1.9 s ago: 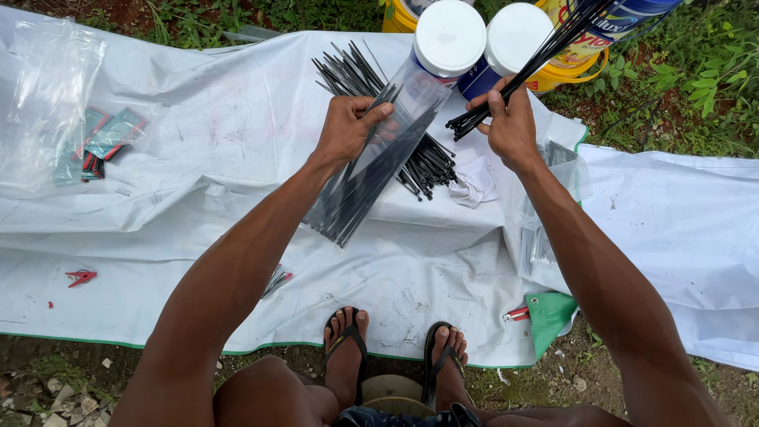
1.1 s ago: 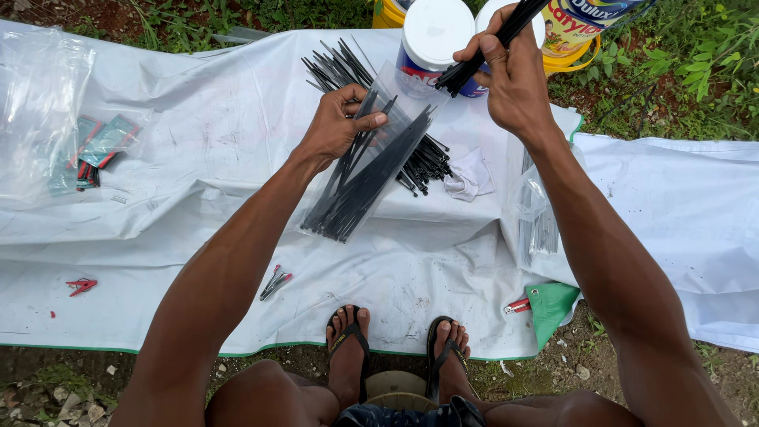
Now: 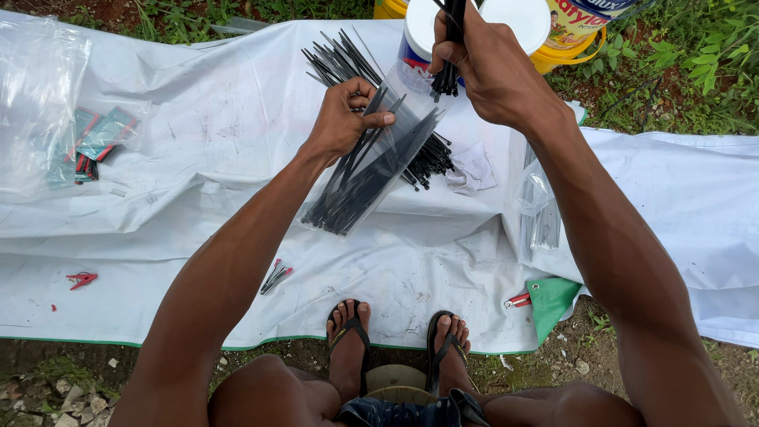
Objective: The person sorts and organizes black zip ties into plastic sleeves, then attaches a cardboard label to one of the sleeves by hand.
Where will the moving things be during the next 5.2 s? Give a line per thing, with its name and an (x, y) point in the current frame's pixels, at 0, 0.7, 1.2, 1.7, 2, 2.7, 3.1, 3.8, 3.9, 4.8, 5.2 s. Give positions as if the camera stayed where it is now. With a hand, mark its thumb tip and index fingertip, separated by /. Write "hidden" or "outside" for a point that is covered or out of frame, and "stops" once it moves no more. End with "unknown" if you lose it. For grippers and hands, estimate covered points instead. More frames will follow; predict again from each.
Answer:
clear plastic sleeve of zip ties: (372, 152) (372, 150) (370, 150) (370, 149) (371, 144) (376, 146) (371, 143) (360, 146) (360, 144) (342, 140) (345, 139)
bunch of black zip ties: (454, 31) (446, 46) (415, 67) (414, 79) (409, 94) (392, 136) (383, 142) hidden hidden hidden hidden
bunch of black zip ties: hidden hidden hidden hidden hidden hidden hidden hidden hidden (396, 109) (401, 92)
left hand: (397, 119)/(376, 107) (388, 100)/(374, 103) (377, 82)/(368, 100) (373, 79)/(367, 100) (367, 78)/(367, 95) (369, 79)/(366, 96) (364, 77)/(366, 93) (360, 78)/(357, 96) (362, 79)/(357, 95) (316, 62)/(308, 87) (335, 72)/(337, 80)
right hand: (455, 45)/(443, 36) (437, 34)/(434, 45) (405, 56)/(398, 59) (399, 62)/(390, 58) (413, 47)/(402, 46) (453, 11)/outside (427, 50)/(402, 39) (407, 89)/(398, 60) (411, 78)/(396, 58) (393, 115)/(404, 108) (408, 99)/(409, 92)

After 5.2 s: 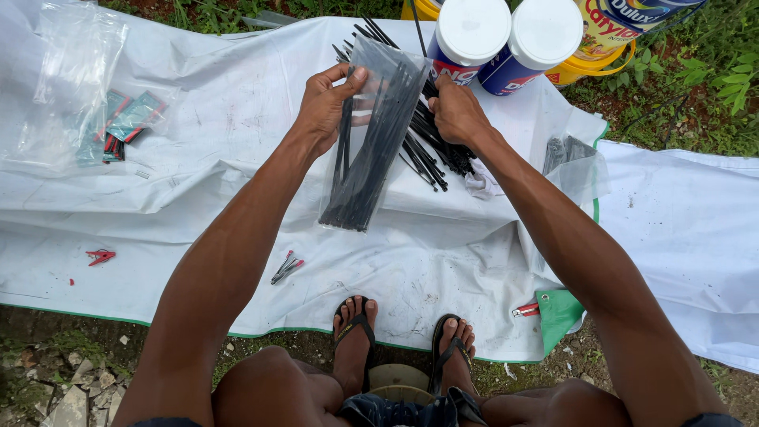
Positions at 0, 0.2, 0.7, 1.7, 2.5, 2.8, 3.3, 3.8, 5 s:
clear plastic sleeve of zip ties: (372, 135) (374, 134) (375, 133) (391, 145) stops
bunch of black zip ties: (428, 93) (429, 82) (433, 98) (558, 39) (504, 32) (496, 29) (477, 33) (455, 45) (439, 75)
left hand: (368, 68)/(369, 76) (369, 69)/(366, 79) (370, 68)/(366, 79) (414, 91)/(405, 92) (421, 98)/(414, 99) (421, 94)/(417, 101) (413, 81)/(424, 97) (412, 79)/(427, 93) (400, 69)/(416, 88)
right hand: (435, 100)/(435, 93) (437, 96)/(434, 91) (434, 87)/(430, 105) outside outside/(510, 1) outside (486, 12)/outside (455, 29)/(446, 20) (456, 80)/(475, 95)

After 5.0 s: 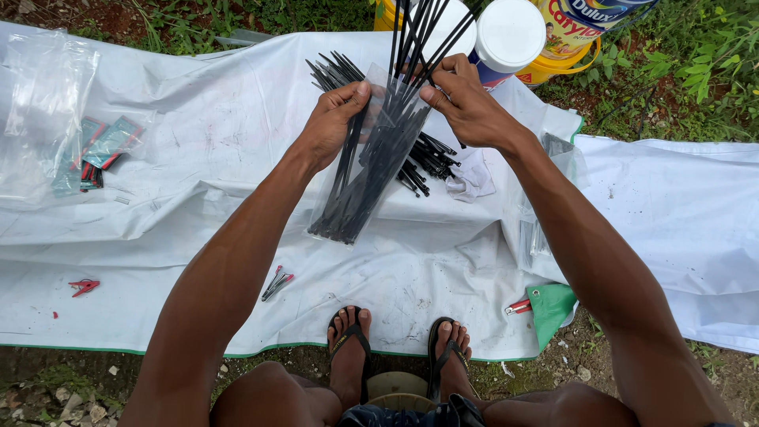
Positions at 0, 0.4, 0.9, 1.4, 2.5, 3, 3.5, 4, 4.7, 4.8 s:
bunch of black zip ties: (407, 85) (415, 93) (415, 95) (420, 95) (412, 94) (414, 99) (419, 100) (403, 123) hidden hidden
left hand: (367, 82)/(385, 98) (370, 84)/(387, 94) (368, 84)/(387, 94) (376, 87)/(392, 100) (363, 83)/(384, 93) (369, 86)/(389, 98) (382, 90)/(402, 101) (373, 83)/(396, 94) (366, 79)/(390, 85) (348, 76)/(373, 81)
right hand: (423, 89)/(444, 102) (447, 81)/(447, 110) (551, 2)/(540, 22) outside/(465, 1) (415, 93)/(423, 84) (454, 60)/(450, 70) (436, 45)/(413, 67) (429, 52)/(418, 62) (435, 50)/(405, 34) (462, 34)/(436, 50)

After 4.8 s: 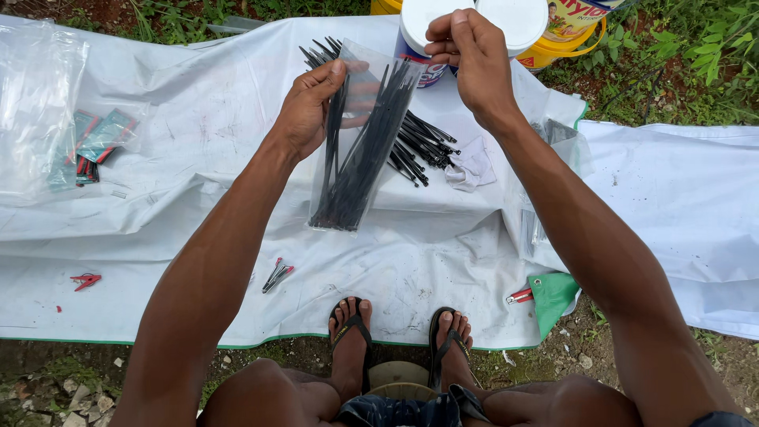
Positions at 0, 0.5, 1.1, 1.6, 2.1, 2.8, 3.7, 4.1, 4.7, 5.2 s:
clear plastic sleeve of zip ties: (362, 139) (346, 133) (347, 136) (350, 136) (349, 135) (365, 144) (370, 146) (374, 149) stops
bunch of black zip ties: hidden hidden (403, 107) (410, 98) (488, 44) (513, 20) (477, 26) (468, 36) (458, 40) (444, 38)
left hand: (340, 63)/(367, 67) (315, 53)/(343, 56) (320, 55)/(347, 58) (325, 55)/(353, 59) (325, 56)/(353, 60) (375, 70)/(378, 75) (387, 83)/(390, 85) (392, 90)/(397, 91) (395, 93)/(397, 94) (399, 97)/(403, 98)
right hand: (459, 15)/(432, 33) (381, 128)/(401, 99) (409, 108)/(408, 104) (410, 102)/(412, 112) (467, 65)/(459, 69) outside (477, 7)/outside (465, 1)/(479, 3) outside/(461, 8) (431, 2)/(442, 12)

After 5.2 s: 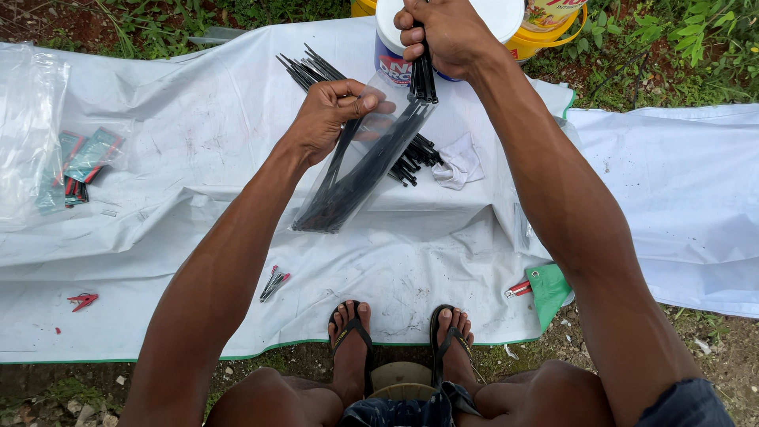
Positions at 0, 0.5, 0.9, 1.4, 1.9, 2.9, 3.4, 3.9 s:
bunch of black zip ties: (420, 38) (427, 37) (499, 35) (457, 31) (398, 40) (389, 56) (388, 65) (374, 95)
left hand: (376, 100)/(381, 101) (364, 84)/(381, 91) (348, 70)/(374, 73) (356, 71)/(377, 71) (360, 71)/(379, 67) (351, 70)/(372, 75) (347, 68)/(370, 72) (344, 66)/(365, 71)
right hand: (404, 3)/(415, 12) outside (491, 27)/(483, 32) (467, 2)/outside (392, 14)/(387, 23) (379, 18)/(373, 45) outside outside

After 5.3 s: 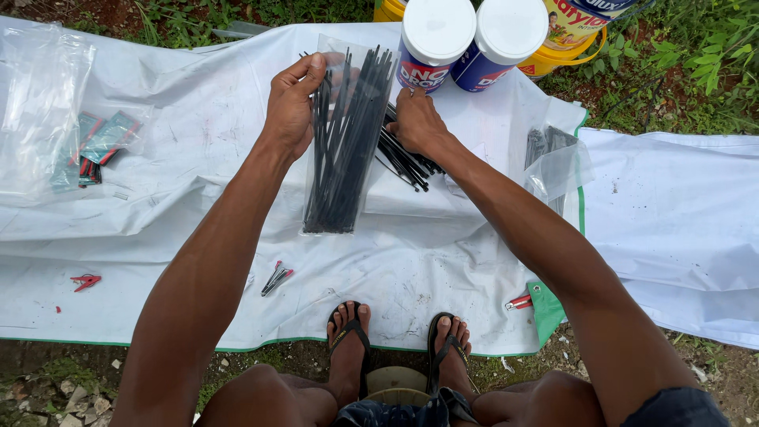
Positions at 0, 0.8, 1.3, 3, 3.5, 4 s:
clear plastic sleeve of zip ties: (346, 138) (350, 138) (349, 138) (371, 154) (376, 157) (381, 158)
bunch of black zip ties: hidden (413, 78) (471, 64) hidden (464, 48) (451, 50)
left hand: (322, 57)/(344, 59) (329, 59)/(351, 58) (330, 59)/(352, 58) (389, 92)/(394, 84) (397, 102)/(406, 96) (398, 105)/(408, 99)
right hand: (390, 127)/(403, 108) (409, 81)/(410, 93) (460, 70)/(450, 78) unknown

